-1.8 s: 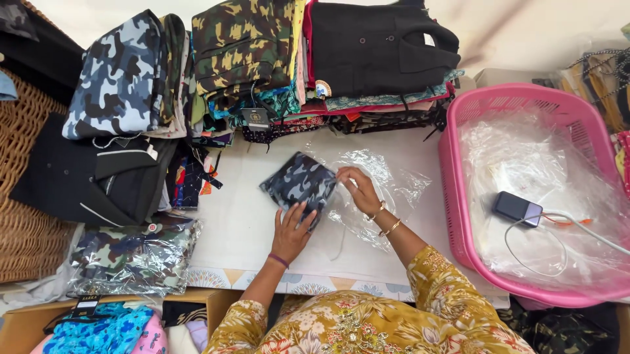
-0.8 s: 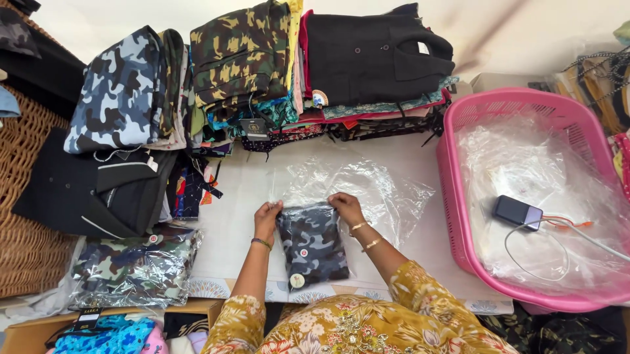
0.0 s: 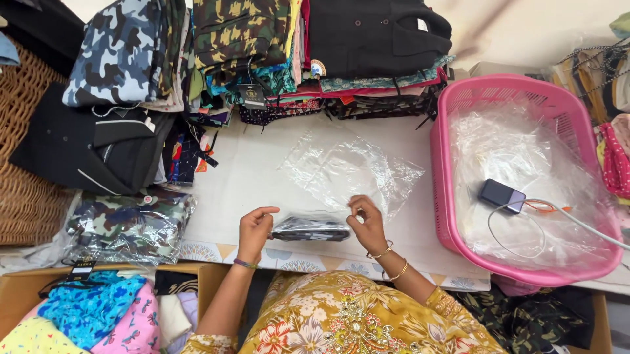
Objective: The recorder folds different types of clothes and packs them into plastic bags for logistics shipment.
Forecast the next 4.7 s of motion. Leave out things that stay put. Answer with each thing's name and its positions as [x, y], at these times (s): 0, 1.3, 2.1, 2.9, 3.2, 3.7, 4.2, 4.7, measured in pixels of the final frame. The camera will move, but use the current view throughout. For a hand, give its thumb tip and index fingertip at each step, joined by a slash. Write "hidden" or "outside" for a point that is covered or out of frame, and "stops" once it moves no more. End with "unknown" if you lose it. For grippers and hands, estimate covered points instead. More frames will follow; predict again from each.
blue camouflage garment in clear bag: [310, 228] [109, 244] [107, 236] stops
green camouflage pants: hidden hidden hidden [325, 50] [332, 144] [336, 178] [324, 178] [315, 178]
plain black buttoned shirt: [378, 35] [378, 35] [378, 35] [340, 102] [296, 180] [366, 164] [366, 187] [374, 145]
clear plastic bag: [351, 172] [345, 175] [296, 236] stops
left hand: [270, 217]/[276, 208] [95, 266]/[86, 275] [278, 205]/[275, 190] [317, 124]/[284, 82] [292, 176]/[294, 161] [327, 153]/[324, 117] [291, 207]/[269, 182] [279, 212]/[266, 184]
right hand: [349, 217]/[357, 215] [350, 200]/[355, 189] [323, 96]/[338, 59] [391, 108]/[387, 101] [333, 201]/[323, 199] [410, 172]/[391, 157] [397, 171]/[402, 165] [361, 139]/[360, 137]

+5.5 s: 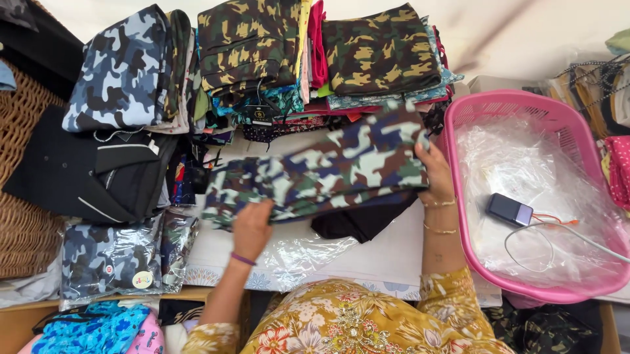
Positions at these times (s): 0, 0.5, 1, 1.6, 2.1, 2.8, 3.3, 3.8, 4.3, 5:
green camouflage pants: [320, 175] [330, 204] [323, 204] [322, 207] [291, 201] [285, 203] [291, 197] [265, 193] [289, 216] [275, 212]
left hand: [265, 221]/[270, 202] [317, 209]/[302, 197] [280, 215]/[270, 190] [280, 202]/[275, 189] [244, 204]/[238, 206] [262, 208]/[259, 207] [276, 190]/[271, 175] [286, 199]/[279, 192] [267, 224]/[243, 213] [236, 208]/[211, 203]
right hand: [419, 145]/[410, 135] [421, 189]/[413, 187] [397, 201]/[410, 184] [388, 207]/[395, 180] [313, 198]/[321, 160] [321, 213]/[326, 201] [344, 203]/[336, 200] [332, 202]/[313, 209] [313, 222]/[335, 197] [314, 208]/[313, 197]

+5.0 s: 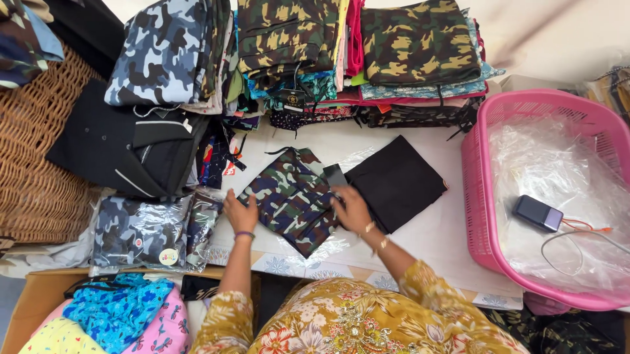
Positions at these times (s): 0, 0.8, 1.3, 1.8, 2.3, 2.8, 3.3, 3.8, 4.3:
green camouflage pants: [293, 201] [295, 194] [301, 204] [298, 195] [323, 201] [369, 188] [362, 198] [365, 198] [376, 201]
clear plastic bag: [330, 242] [330, 242] [330, 242] [330, 242] [290, 224] [281, 204] [277, 208] [305, 228] [322, 217]
left hand: [254, 194]/[230, 186] [316, 226]/[314, 212] [278, 212]/[275, 211] [307, 225]/[282, 201] [284, 226]/[269, 218] [233, 189]/[223, 180] [232, 210]/[213, 196] [233, 224]/[272, 217] [237, 206]/[242, 198]
right hand: [333, 200]/[332, 189] [317, 167]/[326, 174] [316, 193]/[316, 180] [294, 210]/[302, 203] [319, 200]/[323, 197] [370, 187]/[371, 186] [362, 200]/[366, 196] [363, 200]/[367, 195] [375, 206]/[378, 200]

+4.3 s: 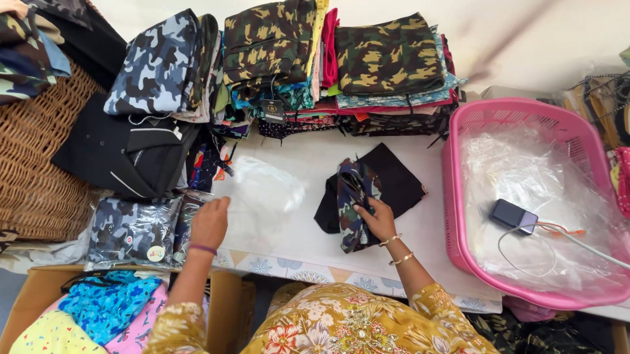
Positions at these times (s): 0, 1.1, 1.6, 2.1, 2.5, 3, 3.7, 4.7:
green camouflage pants: [357, 205] [329, 249] [296, 210] [295, 205] [277, 191] [271, 183] [267, 181] [260, 186]
clear plastic bag: [258, 197] [272, 191] [254, 178] [267, 184] [255, 178] [250, 166] [259, 172] [256, 182]
left hand: [222, 209]/[226, 202] [297, 226]/[299, 224] [309, 233]/[311, 221] [301, 239]/[304, 224] [300, 238]/[304, 224] [283, 221]/[272, 196] [270, 246]/[274, 226] [239, 231]/[237, 227]
right hand: [355, 208]/[359, 203] [334, 261]/[333, 249] [312, 234]/[309, 218] [312, 251]/[310, 231] [292, 218]/[281, 198] [293, 225]/[294, 203] [330, 195]/[323, 190] [314, 204]/[301, 197]

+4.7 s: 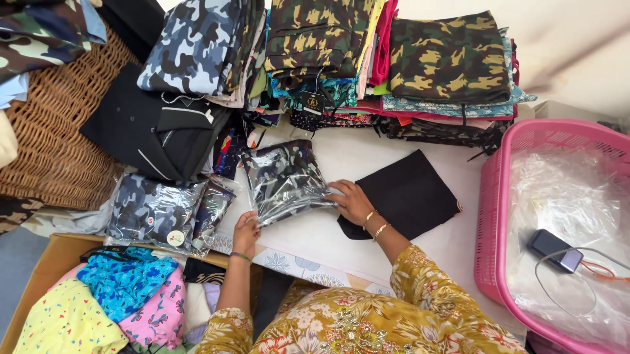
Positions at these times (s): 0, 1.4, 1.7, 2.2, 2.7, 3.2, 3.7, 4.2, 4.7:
green camouflage pants: [285, 180] [155, 229] [148, 215] [149, 201] stops
clear plastic bag: [286, 182] [154, 229] [148, 215] [149, 201] stops
clear plastic bag: hidden hidden hidden hidden hidden hidden [548, 211] [335, 199] [284, 170]
left hand: [256, 220]/[254, 215] [115, 253]/[102, 248] [111, 232]/[94, 234] [196, 195]/[162, 198] [339, 215]/[342, 205] [310, 213]/[308, 205] [307, 215]/[308, 209] [300, 207]/[297, 194] [295, 207]/[303, 195]
right hand: [337, 207]/[325, 198] [351, 207]/[351, 194] [350, 208]/[349, 197] [424, 218]/[445, 217] [510, 187]/[510, 189] [517, 197]/[537, 196] [509, 184]/[525, 197] [336, 231]/[338, 216] [420, 213]/[446, 212]

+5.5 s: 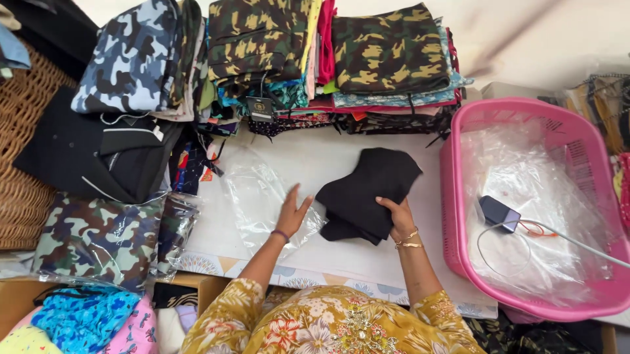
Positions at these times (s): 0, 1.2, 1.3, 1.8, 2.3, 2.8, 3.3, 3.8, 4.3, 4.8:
plain black buttoned shirt: [369, 194] [352, 204] [355, 204] [379, 210] [406, 218] [378, 217] [343, 266] [342, 230] [345, 224] [346, 218]
clear plastic bag: [266, 202] [279, 205] [273, 200] [277, 229] [308, 207] [301, 198] [295, 177] [310, 170] [341, 167] [337, 187]
left hand: [313, 199]/[296, 180] [350, 243]/[359, 238] [317, 221]/[329, 212] [312, 217]/[311, 199] [285, 188]/[275, 173] [317, 240]/[307, 205] [306, 202]/[308, 190] [339, 215]/[343, 200] [335, 225]/[347, 206] [331, 258]/[329, 223]
right hand: [380, 198]/[391, 182] [341, 209]/[355, 198] [346, 209]/[359, 205] [370, 219]/[381, 213] [396, 224]/[405, 213] [373, 229]/[383, 217] [344, 276]/[346, 262] [338, 245]/[345, 236] [347, 229]/[347, 216] [342, 223]/[344, 216]

